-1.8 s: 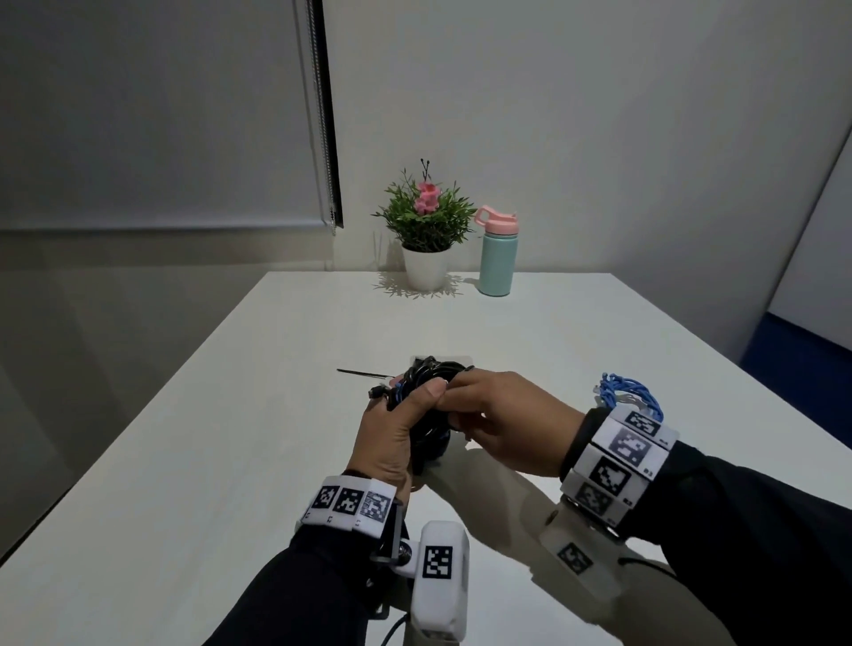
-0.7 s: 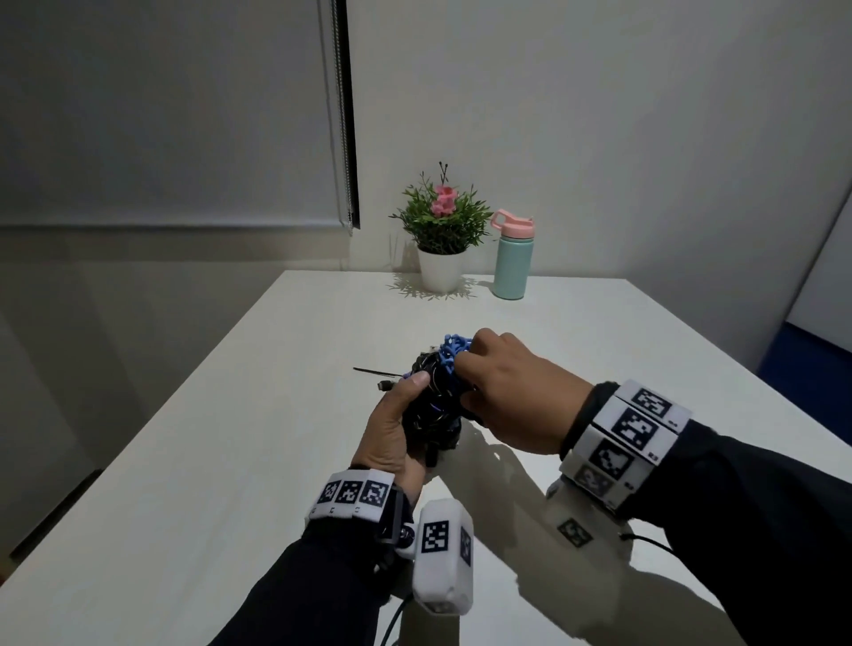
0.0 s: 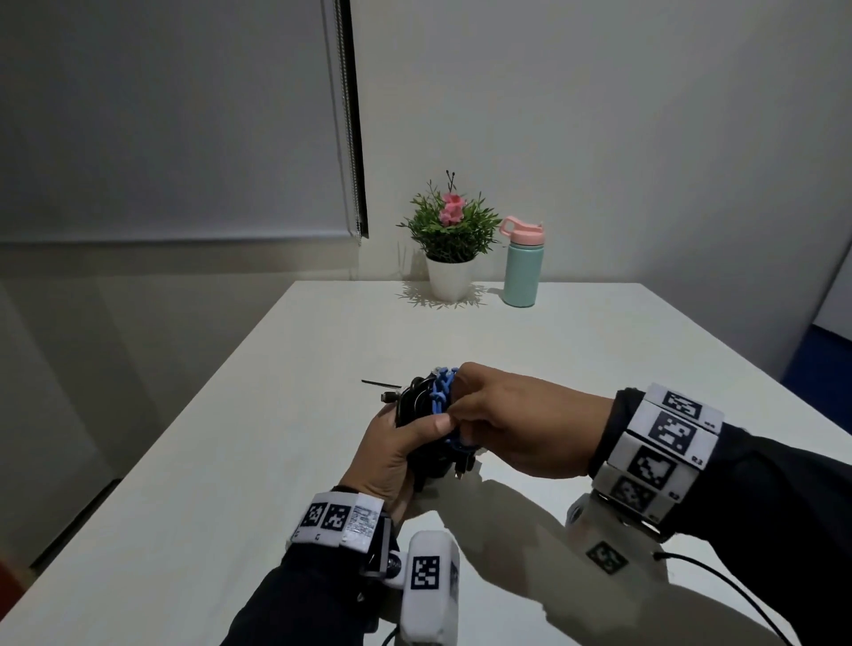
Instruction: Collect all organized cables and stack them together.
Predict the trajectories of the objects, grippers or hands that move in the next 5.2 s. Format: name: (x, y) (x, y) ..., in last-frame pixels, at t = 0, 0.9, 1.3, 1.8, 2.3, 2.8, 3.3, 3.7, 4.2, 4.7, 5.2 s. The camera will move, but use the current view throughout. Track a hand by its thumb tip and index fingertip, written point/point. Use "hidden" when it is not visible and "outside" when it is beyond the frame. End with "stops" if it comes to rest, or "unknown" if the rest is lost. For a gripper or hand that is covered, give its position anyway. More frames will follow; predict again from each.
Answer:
bundle of mostly black coiled cables: (423, 424) (411, 415) (438, 413) (451, 392) (456, 395) (466, 397) (498, 415) (495, 418) (501, 424) (504, 429) (504, 433)
coiled blue cable: (443, 396) (447, 390) (482, 395) (503, 383) (516, 393) (524, 401) (545, 422) (550, 417) (556, 422) stops
black zip tie: (383, 384) (514, 376) (563, 374) (557, 315) (565, 383) (532, 396) (541, 409) hidden hidden hidden hidden
left hand: (453, 419)/(456, 399) (431, 403)/(427, 391) (460, 410)/(448, 393) (485, 394)/(447, 385) (492, 398)/(452, 383) (506, 407)/(459, 384) (493, 395)/(489, 389) (480, 389)/(480, 388) (465, 415)/(489, 390) (465, 424)/(486, 399) (480, 429)/(488, 404)
right hand: (467, 425)/(464, 441) (482, 393)/(483, 395) (571, 368)/(571, 381) (596, 331)/(556, 313) (580, 376)/(564, 384) (549, 394)/(528, 398) (543, 411)/(555, 427) (548, 413)/(548, 422) (551, 418)/(555, 431) (556, 420)/(560, 432) (549, 422)/(547, 428)

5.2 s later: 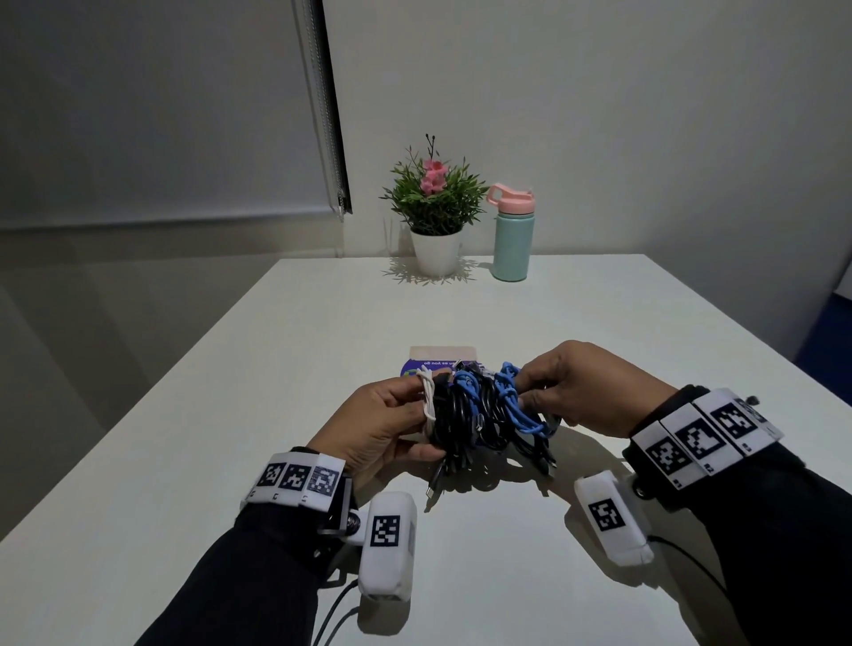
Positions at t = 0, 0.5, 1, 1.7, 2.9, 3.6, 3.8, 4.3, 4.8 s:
bundle of mostly black coiled cables: (469, 413) (466, 411) (461, 412) (462, 415) (455, 424) (461, 425) stops
coiled blue cable: (519, 402) (516, 402) (518, 402) (521, 402) (530, 424) (531, 435) stops
black zip tie: hidden hidden hidden (672, 379) (460, 367) (463, 360) stops
left hand: (442, 409)/(453, 382) (444, 415)/(456, 381) (424, 401)/(436, 383) (403, 391)/(418, 397) (429, 354)/(422, 329) (447, 374)/(437, 331) (449, 375)/(442, 334) (449, 374)/(442, 337) (451, 377)/(446, 340)
right hand: (518, 400)/(515, 407) (531, 403)/(512, 413) (523, 403)/(520, 411) (513, 382)/(520, 379) (481, 351)/(478, 355) (481, 347)/(472, 356) (476, 354)/(467, 363) stops

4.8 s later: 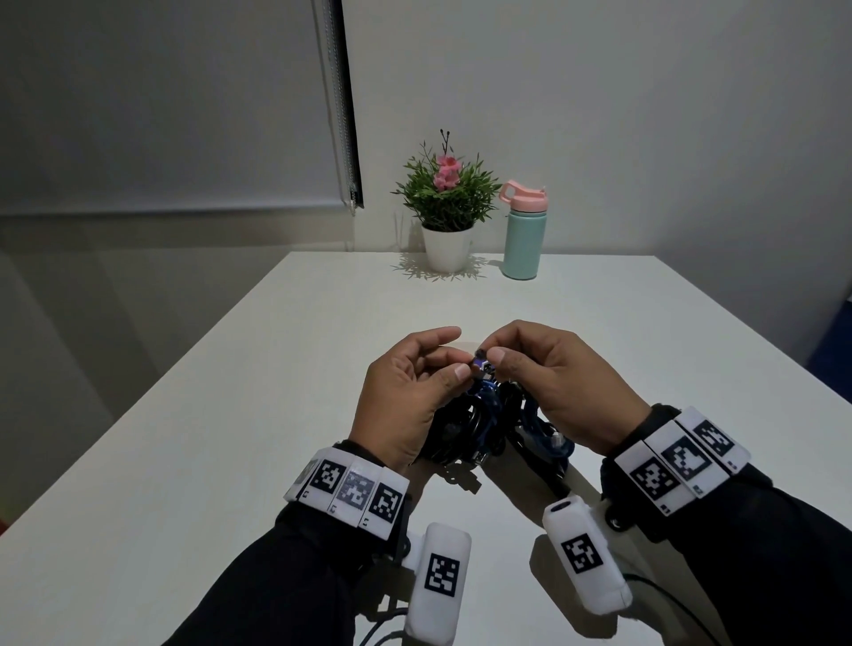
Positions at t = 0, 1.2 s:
bundle of mostly black coiled cables: (474, 424) (493, 430)
coiled blue cable: (549, 434) (565, 427)
left hand: (463, 371)/(459, 334) (478, 385)/(485, 379)
right hand: (491, 352)/(482, 362) (497, 333)/(486, 316)

